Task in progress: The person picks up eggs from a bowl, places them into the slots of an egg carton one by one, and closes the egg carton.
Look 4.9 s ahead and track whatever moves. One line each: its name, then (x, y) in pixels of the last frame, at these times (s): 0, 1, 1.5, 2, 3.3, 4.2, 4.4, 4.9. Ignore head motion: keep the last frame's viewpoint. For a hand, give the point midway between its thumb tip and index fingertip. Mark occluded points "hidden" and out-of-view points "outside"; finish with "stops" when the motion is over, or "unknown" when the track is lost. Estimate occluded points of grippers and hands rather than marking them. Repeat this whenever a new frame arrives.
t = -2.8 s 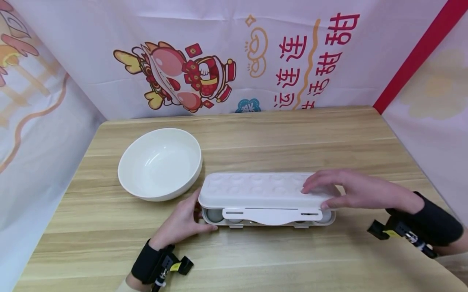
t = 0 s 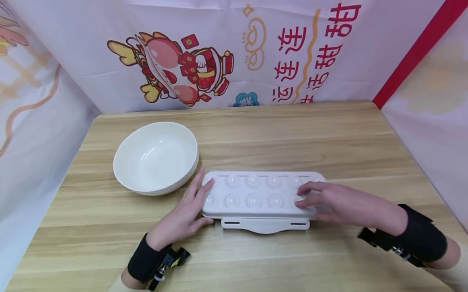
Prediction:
white plastic egg carton: (265, 197) (260, 192) (255, 189) stops
left hand: (209, 200) (208, 214) (208, 219) (212, 215) (244, 214) (251, 201) stops
right hand: (301, 213) (293, 193) (285, 179) (281, 172) (258, 156) unknown

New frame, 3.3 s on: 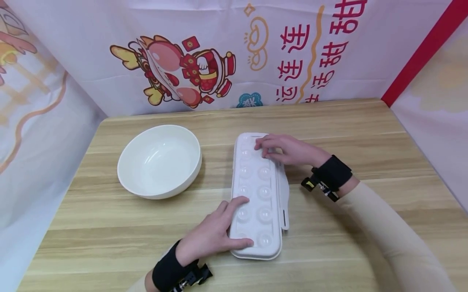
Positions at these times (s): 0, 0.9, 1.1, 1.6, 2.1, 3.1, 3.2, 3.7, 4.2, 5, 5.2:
left hand: (247, 218) (254, 204) (254, 204) (253, 202) (242, 183) stops

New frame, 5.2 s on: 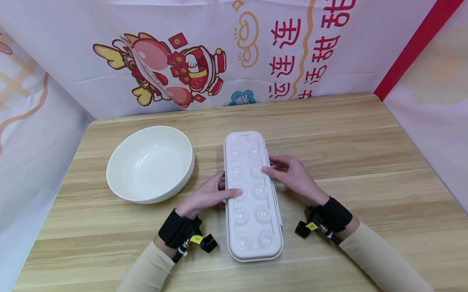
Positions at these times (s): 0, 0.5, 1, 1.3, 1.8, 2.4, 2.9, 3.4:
right hand: (261, 163) (266, 181) (265, 193) (265, 194) (265, 192) (267, 197) (267, 211) (267, 209)

